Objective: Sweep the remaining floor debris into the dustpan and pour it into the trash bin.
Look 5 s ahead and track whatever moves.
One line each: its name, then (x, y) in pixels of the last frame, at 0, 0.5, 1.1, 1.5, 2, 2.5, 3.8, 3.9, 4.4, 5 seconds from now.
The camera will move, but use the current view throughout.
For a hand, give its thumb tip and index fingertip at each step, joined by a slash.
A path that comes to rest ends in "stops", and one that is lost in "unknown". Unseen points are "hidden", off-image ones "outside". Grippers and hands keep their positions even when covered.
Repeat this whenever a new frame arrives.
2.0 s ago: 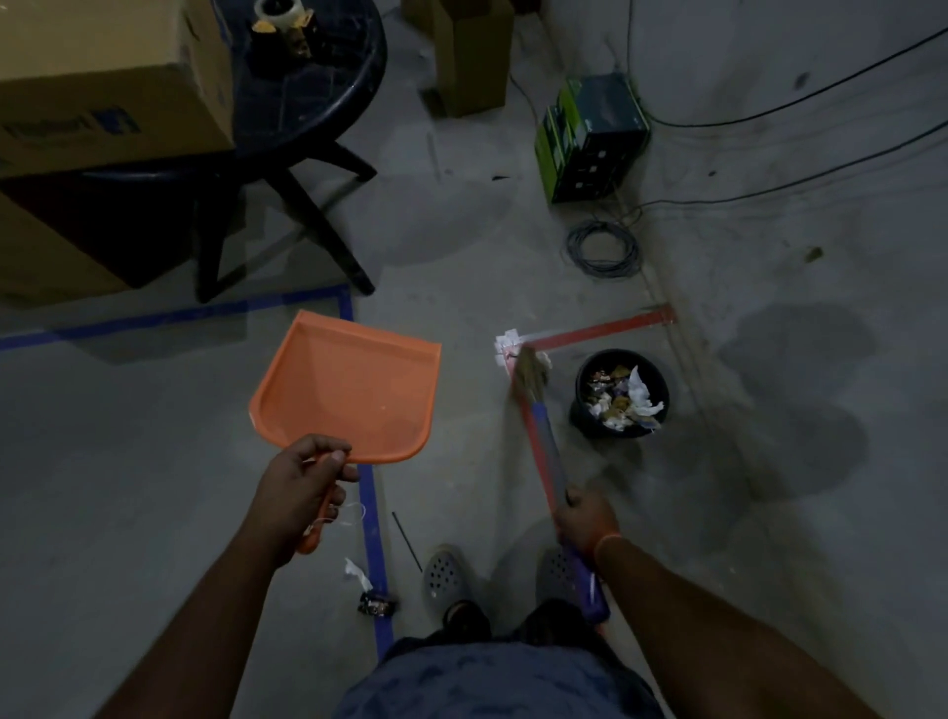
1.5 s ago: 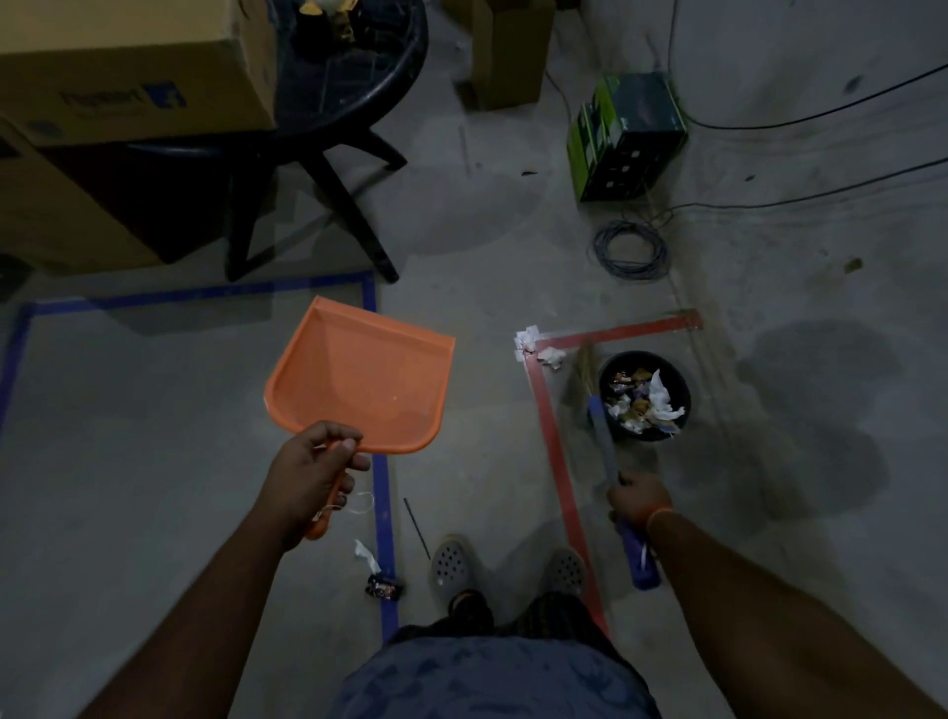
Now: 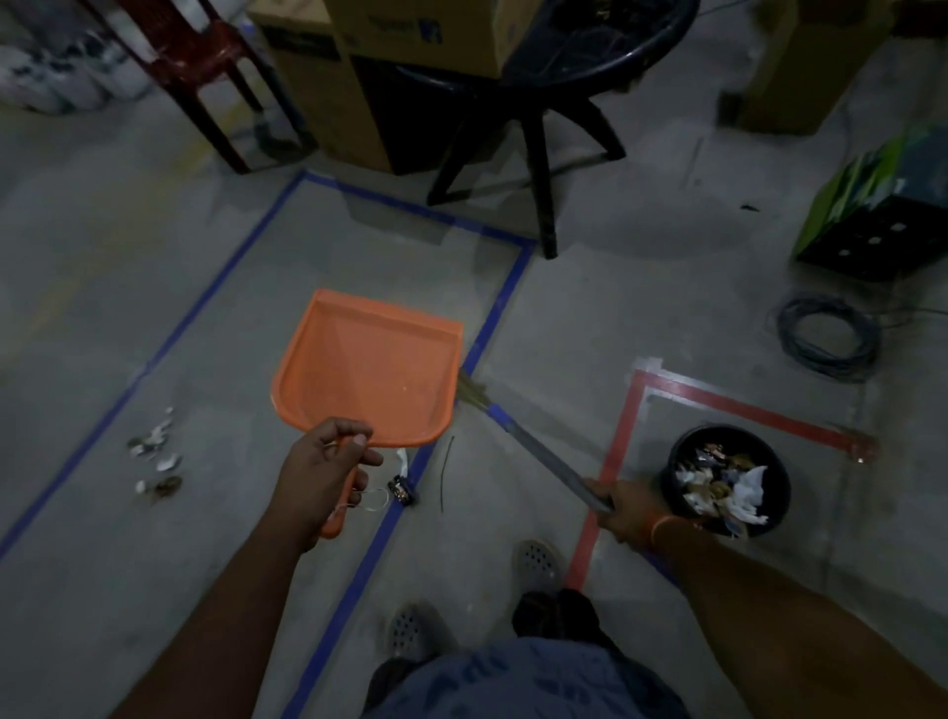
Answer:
orange plastic dustpan: (370, 374) (230, 482) (65, 658) outside outside outside outside outside outside outside
grass broom with blue and grey handle: (542, 454) (466, 530) (403, 653) (211, 662) (176, 677) (82, 596) (130, 479) (127, 479) (164, 409) (104, 450)
dark shiny wrapper: (401, 491) (401, 491) (401, 491) (259, 538) (103, 551) stops
left hand: (362, 440)/(371, 437) (235, 558)/(247, 551) outside outside outside outside outside outside outside outside
right hand: (603, 513)/(586, 478) (512, 588)/(500, 561) outside/(425, 712) outside/(244, 695) outside (116, 643)/(114, 605) (147, 507)/(156, 500) (150, 505)/(157, 496) (180, 446)/(192, 432) (137, 468)/(139, 448)

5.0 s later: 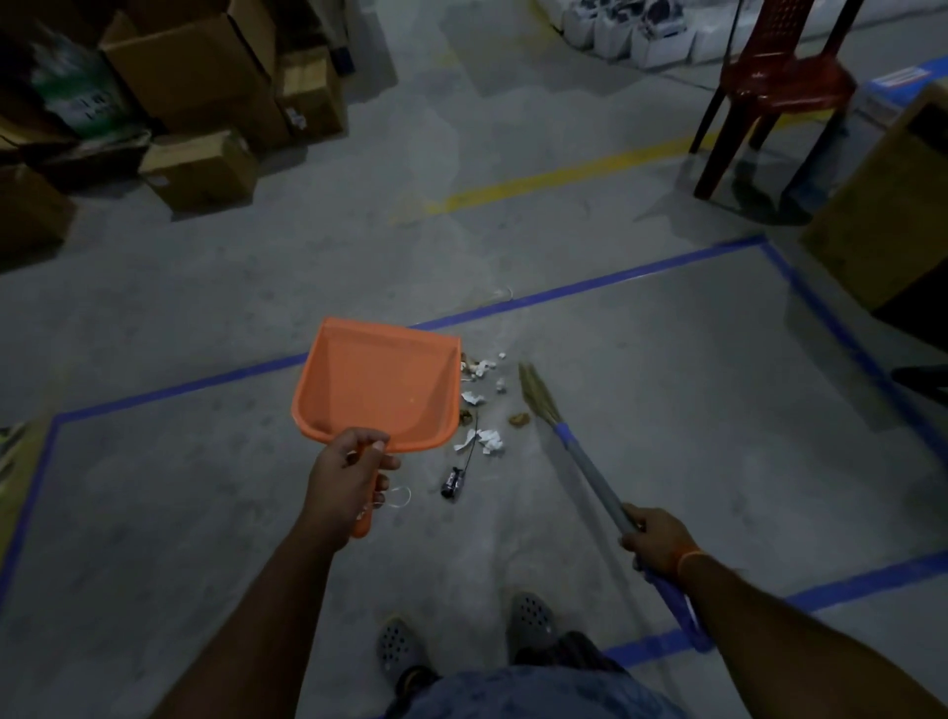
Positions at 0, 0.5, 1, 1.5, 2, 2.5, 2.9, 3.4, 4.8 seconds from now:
orange plastic dustpan: (379, 385) (361, 395) (336, 424) (337, 423) (273, 434) (153, 419) (105, 356) (145, 246) (295, 97)
grass broom with blue and grey handle: (595, 480) (551, 516) (561, 535) (548, 507) (520, 519) (450, 500) (388, 417) (326, 353) (323, 226)
pile of paper and cardboard scraps: (476, 388) (476, 388) (476, 388) (467, 401) (435, 402) (388, 391) (370, 356) (341, 307) (340, 222)
left hand: (379, 446)/(386, 444) (366, 453)/(374, 449) (343, 481)/(351, 475) (344, 480)/(354, 475) (280, 492)/(289, 487) (155, 475)/(161, 471) (105, 403)/(112, 400) (131, 286)/(137, 284) (270, 112)/(272, 116)
right hand: (629, 543)/(623, 507) (629, 584)/(611, 542) (630, 583)/(610, 551) (603, 570)/(591, 530) (558, 574)/(551, 537) (484, 578)/(489, 542) (394, 471)/(409, 445) (317, 390)/(328, 385) (293, 234)/(301, 243)

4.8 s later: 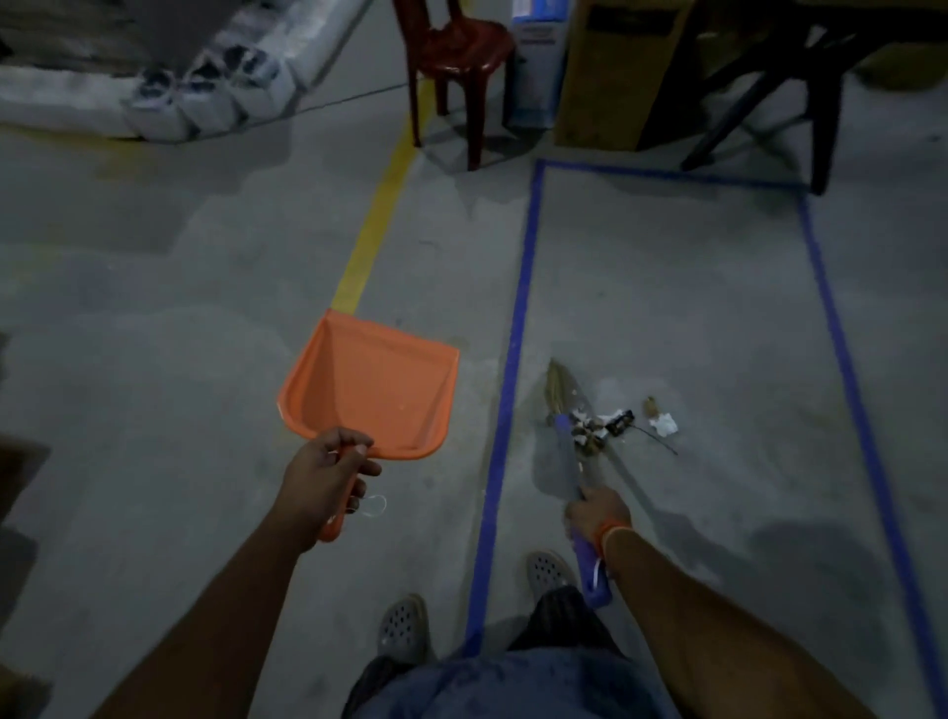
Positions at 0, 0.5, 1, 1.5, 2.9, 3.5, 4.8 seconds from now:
orange plastic dustpan: (370, 388) (358, 393) (419, 391) (438, 382) (554, 380) (532, 433) (555, 449)
grass broom with blue and grey handle: (572, 463) (552, 522) (605, 493) (721, 416) (790, 468) (696, 506) (692, 508)
left hand: (360, 449)/(368, 450) (331, 448)/(336, 450) (386, 441)/(394, 442) (401, 430)/(408, 432) (527, 421)/(532, 424) (510, 457)/(513, 460) (530, 458)/(529, 463)
right hand: (570, 514)/(572, 511) (538, 589)/(535, 561) (568, 590)/(596, 534) (649, 466)/(684, 412) (767, 482)/(787, 433) (690, 502)/(681, 489) (692, 524)/(691, 519)

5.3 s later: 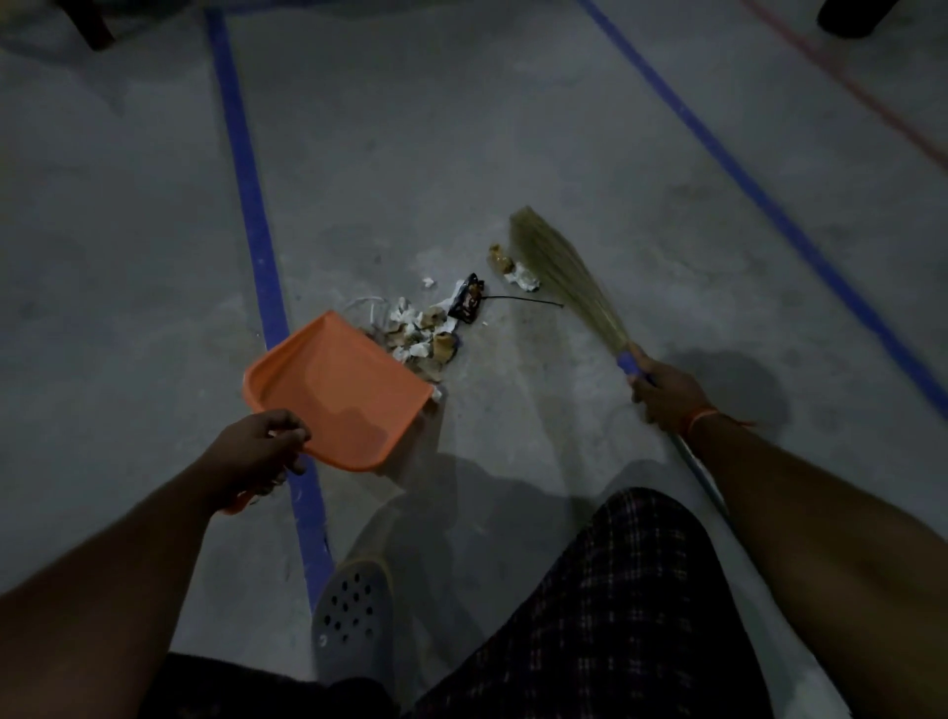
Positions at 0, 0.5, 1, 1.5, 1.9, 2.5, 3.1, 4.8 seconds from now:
orange plastic dustpan: (339, 393) (347, 423) (365, 406) (370, 393) (373, 391) (391, 402) (392, 409) (343, 417)
grass broom with blue and grey handle: (625, 357) (601, 390) (549, 415) (538, 433) (544, 418) (585, 421) (554, 436) (497, 393)
pile of paper and cardboard scraps: (425, 331) (425, 331) (406, 329) (391, 339) (387, 338) (405, 348) (407, 356) (356, 377)
dark shiny wrapper: (468, 299) (468, 299) (402, 337) (361, 328) (353, 327) (377, 344) (394, 357) (326, 367)
left hand: (299, 432)/(302, 443) (313, 461)/(315, 471) (337, 438)/(339, 447) (353, 418)/(357, 427) (357, 416)/(363, 423) (364, 431)/(368, 438) (367, 437)/(372, 446) (314, 448)/(318, 458)
right hand: (633, 376)/(632, 360) (614, 413)/(604, 380) (596, 463)/(582, 416) (606, 490)/(585, 456) (631, 498)/(636, 498) (656, 499)/(652, 492) (645, 511)/(617, 470) (591, 450)/(578, 433)

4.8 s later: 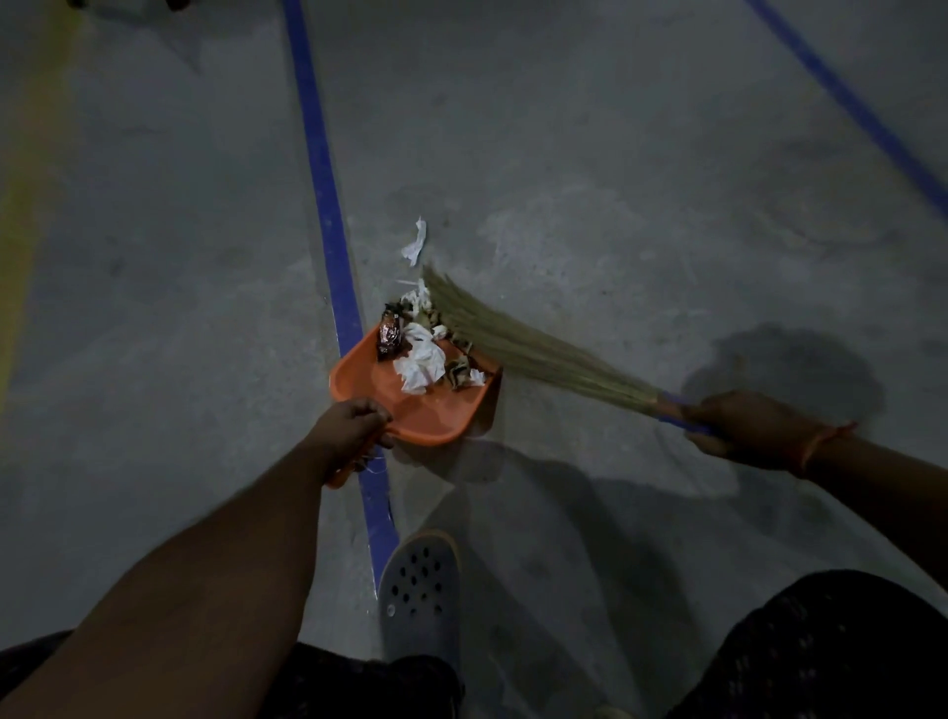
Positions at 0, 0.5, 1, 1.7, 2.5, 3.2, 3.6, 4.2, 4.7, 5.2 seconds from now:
orange plastic dustpan: (413, 385) (412, 385) (412, 385) (410, 386) (401, 388) (406, 431) (406, 429) (390, 469) (380, 456) (380, 447)
grass broom with blue and grey handle: (578, 369) (585, 337) (593, 299) (525, 227) (531, 338) (588, 338) (572, 398) (571, 350) (535, 376) (524, 419)
pile of paper and cardboard scraps: (425, 344) (423, 354) (421, 363) (420, 366) (409, 376) (415, 416) (415, 411) (402, 445) (384, 437) (388, 437)
dark shiny wrapper: (391, 334) (380, 350) (380, 350) (379, 353) (370, 364) (367, 405) (369, 398) (350, 437) (337, 428) (341, 432)
left hand: (384, 415)/(387, 426) (381, 416)/(388, 425) (380, 416)/(386, 426) (378, 418)/(383, 428) (370, 421)/(377, 431) (367, 471)/(371, 482) (372, 469)/(376, 480) (348, 517)/(354, 530) (346, 504)/(350, 516) (355, 489)/(363, 500)

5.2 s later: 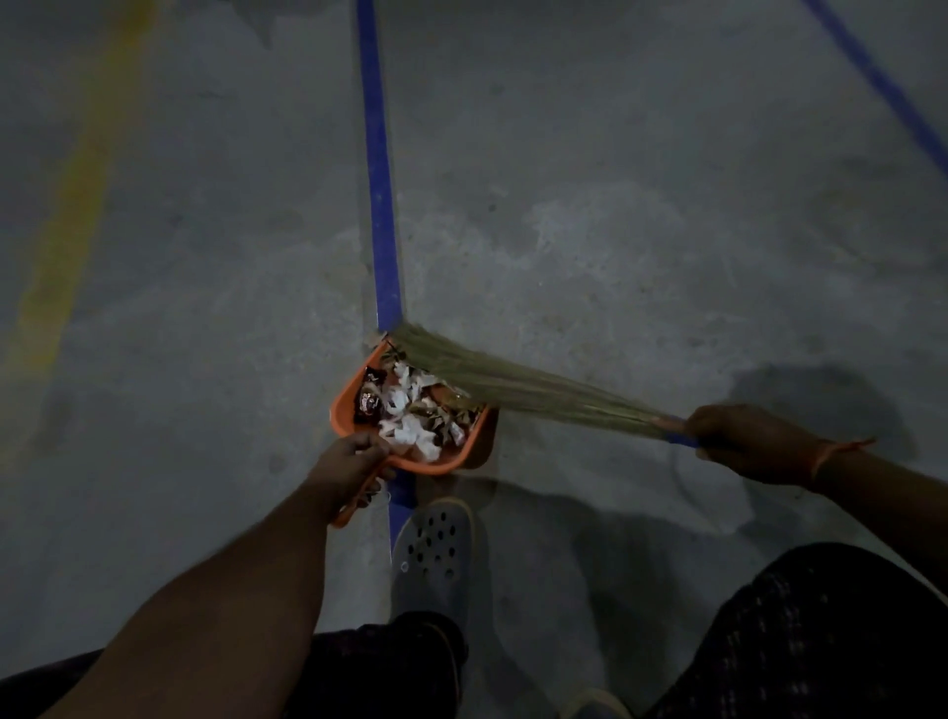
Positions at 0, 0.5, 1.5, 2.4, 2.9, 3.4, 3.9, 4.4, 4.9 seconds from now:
orange plastic dustpan: (412, 409) (414, 418) (368, 416) (436, 385) (460, 385) (477, 383) (494, 366) (542, 310) (672, 161)
grass broom with blue and grey handle: (555, 396) (572, 342) (502, 393) (631, 346) (600, 390) (596, 386) (662, 369) (716, 315) outside
pile of paper and cardboard scraps: (415, 408) (416, 421) (367, 421) (435, 392) (461, 391) (476, 392) (492, 373) (538, 319) (667, 178)
dark shiny wrapper: (370, 397) (371, 396) (328, 398) (394, 359) (427, 358) (438, 363) (457, 341) (504, 278) (624, 109)
left hand: (384, 445)/(390, 457) (374, 461)/(382, 472) (346, 459)/(353, 469) (398, 424)/(404, 435) (430, 415)/(435, 429) (449, 408)/(455, 420) (459, 396)/(462, 407) (499, 344)/(502, 355) (597, 214)/(598, 233)
right hand: (700, 452)/(683, 448) (721, 419)/(691, 397) (641, 421)/(627, 418) (745, 434)/(723, 400) (712, 467)/(702, 451) (740, 469)/(718, 435) (787, 461)/(763, 417) (831, 429)/(824, 382) outside

